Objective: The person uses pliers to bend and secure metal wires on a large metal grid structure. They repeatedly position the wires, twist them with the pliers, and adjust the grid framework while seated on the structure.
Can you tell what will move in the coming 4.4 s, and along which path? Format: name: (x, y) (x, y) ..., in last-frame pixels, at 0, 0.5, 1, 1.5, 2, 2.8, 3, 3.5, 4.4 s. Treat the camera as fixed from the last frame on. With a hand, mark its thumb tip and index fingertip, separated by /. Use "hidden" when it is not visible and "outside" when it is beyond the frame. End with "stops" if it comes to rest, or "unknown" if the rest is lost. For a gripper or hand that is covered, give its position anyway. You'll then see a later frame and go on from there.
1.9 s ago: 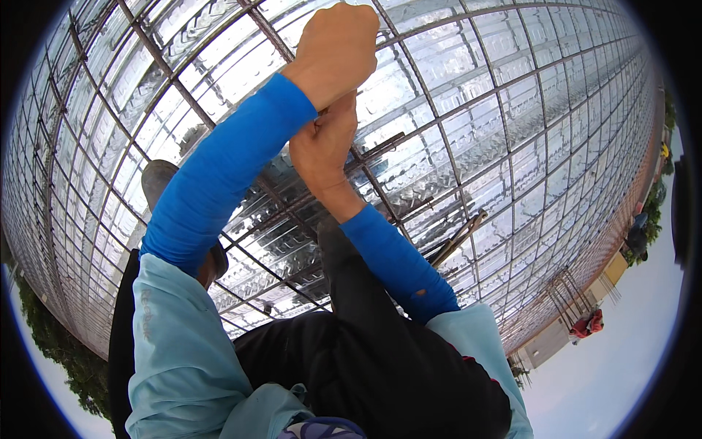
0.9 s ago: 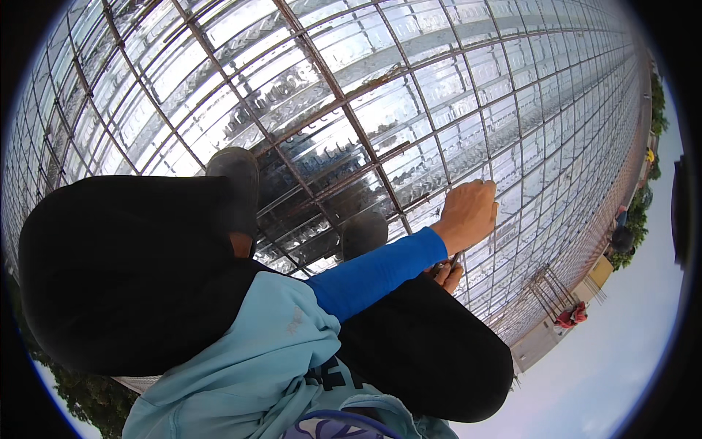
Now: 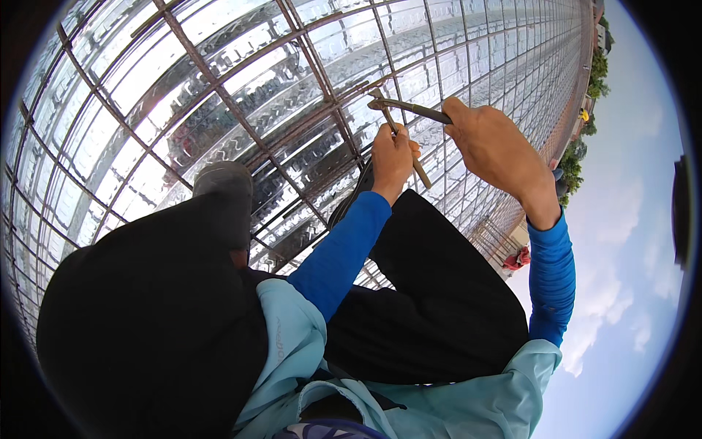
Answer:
metal pincer pliers: (404, 114) (394, 101) (396, 100) (408, 105) (397, 101) (402, 110) (404, 113) (398, 106) (403, 116)
left hand: (404, 130)/(407, 134) (402, 113)/(408, 118) (405, 107)/(417, 114) (394, 89)/(417, 110) (407, 94)/(426, 117) (382, 95)/(371, 115) (383, 96)/(378, 117) (370, 97)/(384, 115) (372, 92)/(392, 101)
right hand: (452, 128)/(458, 119) (434, 102)/(436, 92) (440, 105)/(441, 95) (448, 122)/(450, 110) (452, 129)/(442, 96) (444, 143)/(442, 110) (442, 148)/(437, 110) (447, 141)/(431, 100) (430, 156)/(434, 155)

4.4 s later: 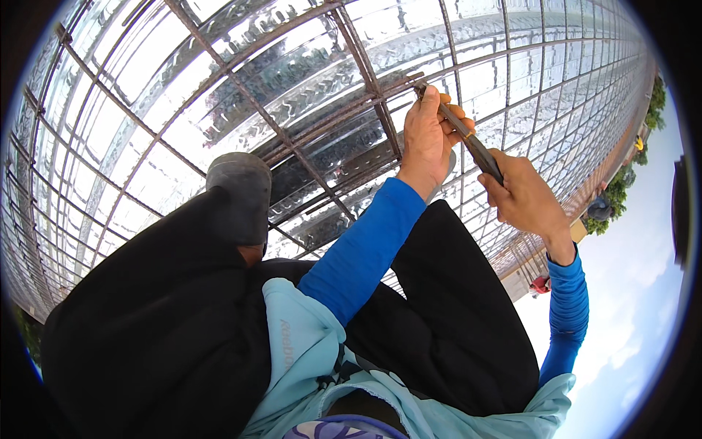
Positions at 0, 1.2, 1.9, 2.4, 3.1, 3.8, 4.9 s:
metal pincer pliers: (458, 127) (466, 113) (466, 125) (459, 127) (452, 125) (453, 133) (500, 175)
left hand: (426, 85)/(450, 100) (438, 84)/(459, 103) (450, 90)/(459, 98) (444, 91)/(445, 112) (437, 103)/(446, 125) (439, 102)/(442, 124) (499, 138)/(499, 133)
right hand: (483, 178)/(488, 177) (490, 163)/(505, 162) (486, 170)/(489, 159) (472, 150)/(473, 182) (460, 166)/(463, 183) (470, 173)/(460, 187) (510, 200)/(474, 182)

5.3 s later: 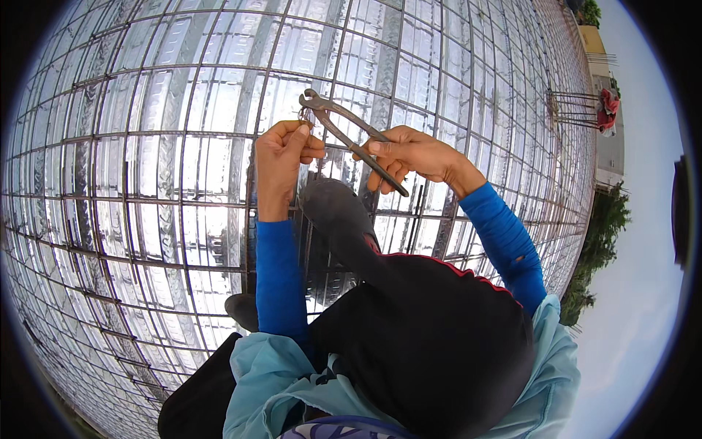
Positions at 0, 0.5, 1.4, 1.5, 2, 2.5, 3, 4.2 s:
metal pincer pliers: (349, 132) (362, 105) (368, 110) stops
small bundle of tie wire scraps: (304, 116) (294, 96) (333, 97) (326, 95) (343, 100) (357, 99) (358, 112) (343, 106)
left hand: (300, 124)/(307, 126) (293, 105)/(297, 99) (328, 108)/(331, 102) (329, 108)/(330, 105) (343, 114)/(342, 115) (345, 109)/(345, 116) (358, 105)/(356, 122) (338, 104)/(346, 108)
right hand: (373, 142)/(359, 159) (377, 132)/(377, 113) (358, 98)/(352, 91) (346, 101)/(340, 96) (349, 92)/(347, 102) (361, 81)/(360, 102) (359, 95)/(366, 120) (369, 131)/(362, 129)

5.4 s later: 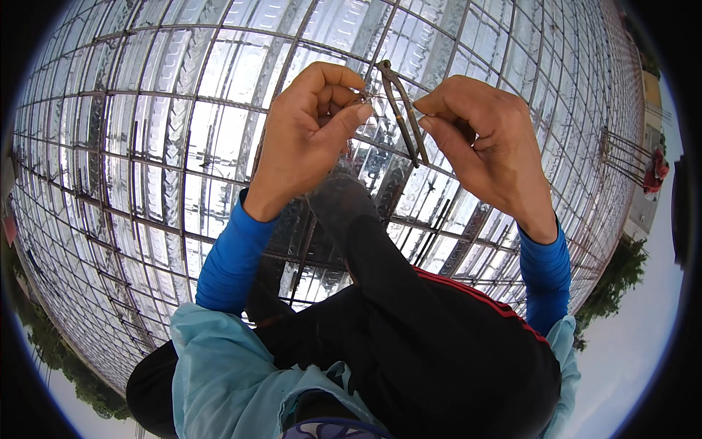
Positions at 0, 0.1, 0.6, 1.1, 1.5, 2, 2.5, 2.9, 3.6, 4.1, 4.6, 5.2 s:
small bundle of tie wire scraps: (363, 98) (365, 102) (373, 106) (379, 99) (364, 105) (357, 123) (349, 142) (361, 130) (377, 143) (368, 135) (391, 128) hidden
left hand: (366, 111)/(362, 86) (367, 117)/(362, 92) (379, 120)/(371, 99) (370, 101)/(380, 98) (380, 109)/(370, 109) (380, 99)/(383, 111) (364, 93)/(382, 111) (357, 87)/(387, 101) (363, 92)/(398, 102) (366, 89)/(394, 100) (389, 113)/(389, 109) (397, 178)/(394, 177)
right hand: (436, 122)/(432, 115) (435, 126)/(429, 117) (435, 68)/(421, 74) (497, 55)/(475, 47) (458, 53)/(445, 50) (430, 124)/(419, 109) (415, 86)/(415, 57) (413, 89)/(415, 85) (455, 105)/(442, 95) (438, 132)/(428, 122) (425, 87)/(416, 90) (415, 194)/(415, 192)

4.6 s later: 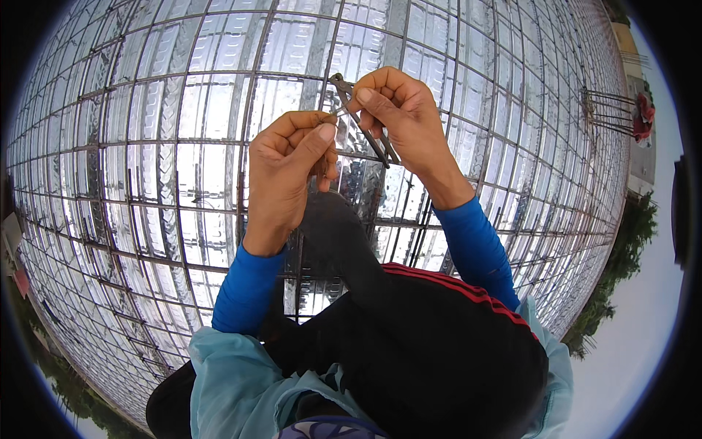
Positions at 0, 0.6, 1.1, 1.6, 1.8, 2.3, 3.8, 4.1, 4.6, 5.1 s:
left hand: (321, 124)/(326, 120) (367, 182)/(365, 182) (355, 173)/(347, 150) (328, 157)/(325, 132) (281, 163)/(284, 138) (131, 246)/(128, 233) (187, 235)/(182, 222) (182, 234)/(178, 220) (181, 218)/(173, 203) (312, 176)/(305, 169)
right hand: (354, 91)/(348, 97) (390, 193)/(389, 192) (403, 181)/(403, 185) (497, 156)/(498, 162) (529, 137)/(530, 141) (527, 110)/(530, 121) (544, 119)/(545, 121) (537, 108)/(544, 106) (552, 104)/(555, 101) (489, 75)/(493, 73)

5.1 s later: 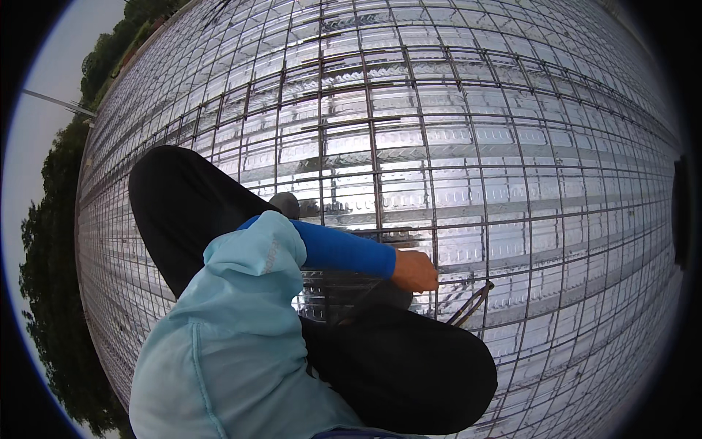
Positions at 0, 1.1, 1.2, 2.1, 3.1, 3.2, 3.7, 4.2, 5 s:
long thin tie wire strand: hidden hidden hidden hidden hidden hidden hidden (110, 165) (364, 142)
left hand: (420, 287)/(423, 281) (513, 273)/(527, 237) (519, 255)/(538, 195) (182, 250)/(178, 235) (172, 284)/(171, 277) (176, 280)/(177, 275) (161, 278)/(160, 281) (97, 188)/(100, 182) (304, 84)/(319, 90)
right hand: (506, 395)/(508, 397) (496, 204)/(492, 193) (498, 161)/(491, 150) (430, 113)/(431, 98) (478, 177)/(487, 175) (477, 177)/(486, 175) (476, 179)/(481, 175) (353, 161)/(360, 146) (386, 229)/(384, 222)

